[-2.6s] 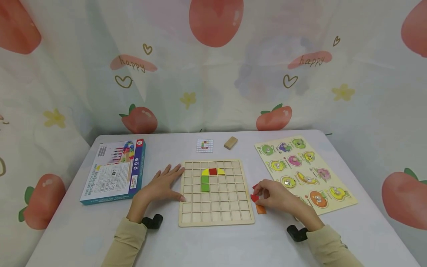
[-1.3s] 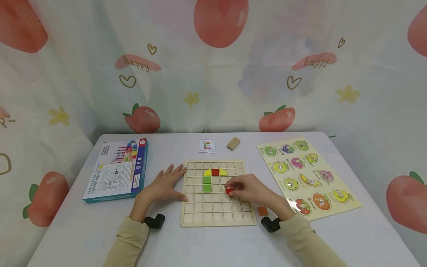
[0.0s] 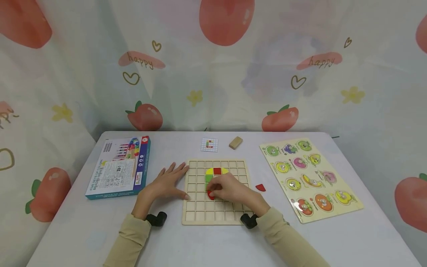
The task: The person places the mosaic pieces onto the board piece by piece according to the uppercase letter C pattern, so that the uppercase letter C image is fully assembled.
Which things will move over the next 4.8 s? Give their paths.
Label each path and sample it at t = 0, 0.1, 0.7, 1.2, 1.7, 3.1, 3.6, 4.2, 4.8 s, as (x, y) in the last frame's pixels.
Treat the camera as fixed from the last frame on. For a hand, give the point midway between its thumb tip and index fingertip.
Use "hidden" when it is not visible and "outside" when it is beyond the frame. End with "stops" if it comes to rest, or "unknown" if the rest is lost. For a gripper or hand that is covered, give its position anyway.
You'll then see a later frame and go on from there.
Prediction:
orange square mosaic piece: hidden hidden hidden hidden hidden (265, 211) (264, 211) (261, 205) (252, 197)
right hand: (216, 193) (216, 193) (215, 196) (218, 196) (225, 194) (267, 210) (267, 210) (266, 203) (259, 195)

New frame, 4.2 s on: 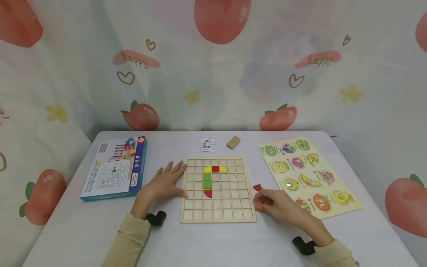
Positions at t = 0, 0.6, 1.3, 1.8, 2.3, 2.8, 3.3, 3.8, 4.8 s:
orange square mosaic piece: (258, 205) (250, 198) (230, 192) (221, 191) (217, 191) stops
right hand: (264, 204) (256, 196) (238, 191) (229, 191) (225, 192) (226, 191) (243, 188) (258, 185) (265, 188)

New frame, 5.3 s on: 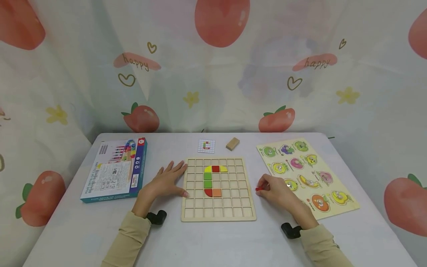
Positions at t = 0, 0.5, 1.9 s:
red quarter-circle mosaic piece: (259, 189) (255, 187) (227, 193)
right hand: (265, 190) (260, 188) (234, 190)

